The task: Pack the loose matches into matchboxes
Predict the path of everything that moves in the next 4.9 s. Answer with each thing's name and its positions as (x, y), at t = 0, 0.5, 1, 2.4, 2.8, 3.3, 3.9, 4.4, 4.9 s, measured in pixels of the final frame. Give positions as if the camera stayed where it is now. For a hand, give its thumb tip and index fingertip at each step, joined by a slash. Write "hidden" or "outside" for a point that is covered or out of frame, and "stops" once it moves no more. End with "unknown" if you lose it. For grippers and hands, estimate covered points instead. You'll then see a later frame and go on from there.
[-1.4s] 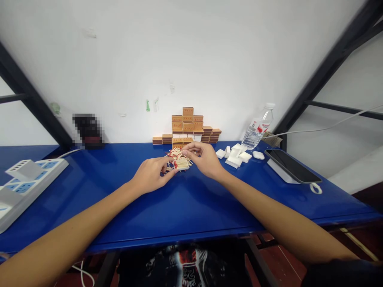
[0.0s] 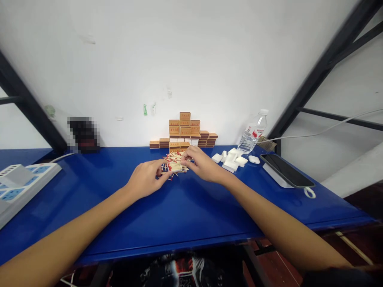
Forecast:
white matchbox tray filled with matches: (175, 167) (178, 167) (177, 167) (174, 165) (178, 166) (174, 162) (171, 160) (172, 164) (178, 169)
left hand: (171, 172)/(169, 165) (173, 173)/(171, 163) (174, 173)/(172, 165) (171, 171)/(168, 163) (173, 171)/(172, 163) (172, 169)/(170, 161) (167, 165)/(165, 159) (169, 169)/(166, 164) (174, 175)/(173, 167)
right hand: (182, 162)/(183, 163) (180, 164)/(180, 164) (179, 164)/(179, 166) (186, 158)/(184, 157) (179, 155)/(180, 155) (181, 157)/(181, 158) (183, 173)/(183, 174) (188, 161)/(190, 163) (180, 165)/(182, 167)

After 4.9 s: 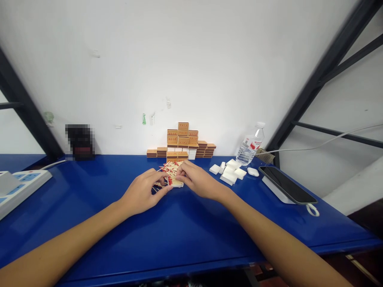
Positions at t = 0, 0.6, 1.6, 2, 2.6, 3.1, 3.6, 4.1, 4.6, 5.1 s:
white matchbox tray filled with matches: (175, 181) (176, 182) (175, 183) (172, 176) (169, 173) (174, 176) (171, 169) (169, 168) (170, 170) (169, 177)
orange-brown matchbox sleeve: (211, 145) (211, 145) (211, 145) (211, 145) (211, 145) (218, 145) (206, 150) (183, 160) (179, 167) (169, 177)
left hand: (171, 187)/(170, 178) (170, 188)/(171, 179) (170, 189)/(171, 179) (168, 181)/(166, 175) (166, 178)/(164, 171) (168, 182)/(167, 175) (165, 177)/(164, 170) (165, 175)/(164, 167) (166, 176)/(165, 167) (173, 189)/(168, 171)
right hand: (178, 176)/(180, 179) (178, 176)/(179, 178) (179, 177)/(180, 179) (187, 168)/(187, 170) (193, 165)/(194, 167) (216, 145)/(218, 149) unknown

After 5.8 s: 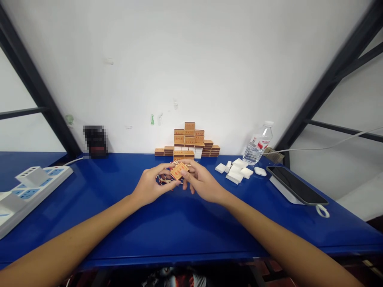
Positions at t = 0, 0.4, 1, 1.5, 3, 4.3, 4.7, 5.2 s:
left hand: (178, 181)/(176, 166) (177, 177)/(177, 167) (175, 178)/(175, 165) (177, 177)/(175, 165) (178, 179)/(175, 166) (177, 174)/(173, 166) (177, 172)/(174, 169) (177, 175)/(176, 173)
right hand: (181, 170)/(177, 164) (183, 167)/(181, 165) (183, 167)/(187, 171) (187, 163)/(189, 168) (180, 171)/(172, 163) (190, 163)/(187, 168) (187, 167)/(187, 170) (186, 169)/(187, 172)

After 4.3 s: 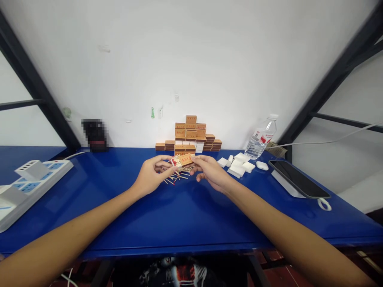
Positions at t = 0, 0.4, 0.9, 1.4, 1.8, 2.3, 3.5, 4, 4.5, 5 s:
white matchbox tray filled with matches: (178, 161) (180, 166) (180, 168) (181, 168) (181, 169) (180, 170) (181, 171) (180, 171) (180, 171) (181, 175)
orange-brown matchbox sleeve: (185, 159) (183, 164) (183, 166) (184, 166) (184, 167) (183, 167) (183, 168) (183, 168) (183, 169) (182, 171)
left hand: (178, 168)/(174, 160) (178, 166)/(175, 163) (179, 169)/(177, 167) (180, 172)/(178, 168) (179, 172)/(178, 167) (181, 176)/(180, 167) (182, 177)/(180, 168) (181, 177)/(180, 167) (182, 179)/(181, 167) (183, 179)/(182, 170)
right hand: (191, 157)/(189, 162) (188, 161)/(189, 164) (187, 163)/(188, 166) (186, 163)/(190, 167) (187, 163)/(190, 166) (187, 163)/(189, 166) (187, 163)/(190, 167) (185, 163)/(190, 167) stops

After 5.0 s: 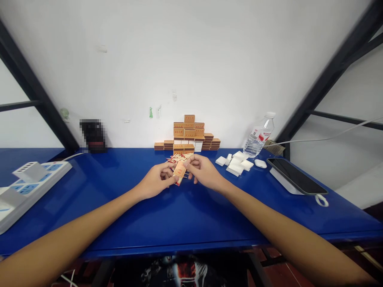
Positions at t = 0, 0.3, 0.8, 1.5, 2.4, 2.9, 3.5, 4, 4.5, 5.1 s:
white matchbox tray filled with matches: (179, 174) (179, 174) (179, 173) (180, 170) (176, 172) (176, 168) (176, 167) (176, 167) (176, 165) (156, 142)
orange-brown matchbox sleeve: (180, 170) (180, 170) (181, 169) (181, 167) (176, 171) (176, 167) (176, 166) (176, 166) (176, 164) (156, 141)
left hand: (182, 178)/(181, 170) (183, 182)/(182, 169) (183, 183)/(180, 165) (183, 183)/(180, 160) (180, 181)/(177, 166) (179, 177)/(177, 161) (178, 177)/(177, 160) (178, 176)/(177, 161) (178, 171)/(176, 159) (161, 138)/(155, 140)
right hand: (182, 164)/(187, 166) (182, 163)/(188, 166) (183, 163)/(188, 165) (185, 160)/(183, 161) (177, 170)/(171, 164) (177, 179)/(173, 161) (178, 174)/(174, 160) (178, 172)/(174, 160) (179, 174)/(176, 160) (183, 171)/(181, 165)

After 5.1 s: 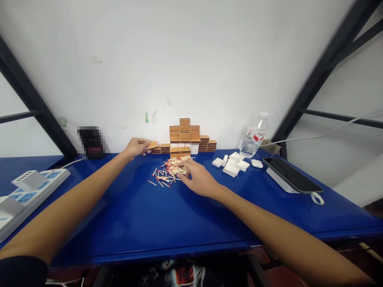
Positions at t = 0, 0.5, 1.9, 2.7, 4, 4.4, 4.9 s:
white matchbox tray: (218, 163) (218, 163) (196, 174) (172, 196) (171, 197) (176, 209) (175, 207)
red-tipped wooden match: hidden hidden hidden (178, 179) (173, 201) (178, 215) (177, 213)
left hand: (157, 142)/(152, 144) (158, 151)/(151, 146) (170, 187)/(162, 183) (174, 203)/(170, 194) (169, 203)/(167, 196) (173, 218)/(172, 207) (172, 216)/(172, 205)
right hand: (179, 175)/(177, 168) (180, 173)/(179, 171) (192, 179)/(203, 174) (181, 180)/(184, 180) (175, 196)/(176, 199) (175, 178)/(180, 179) (184, 178)/(186, 181)

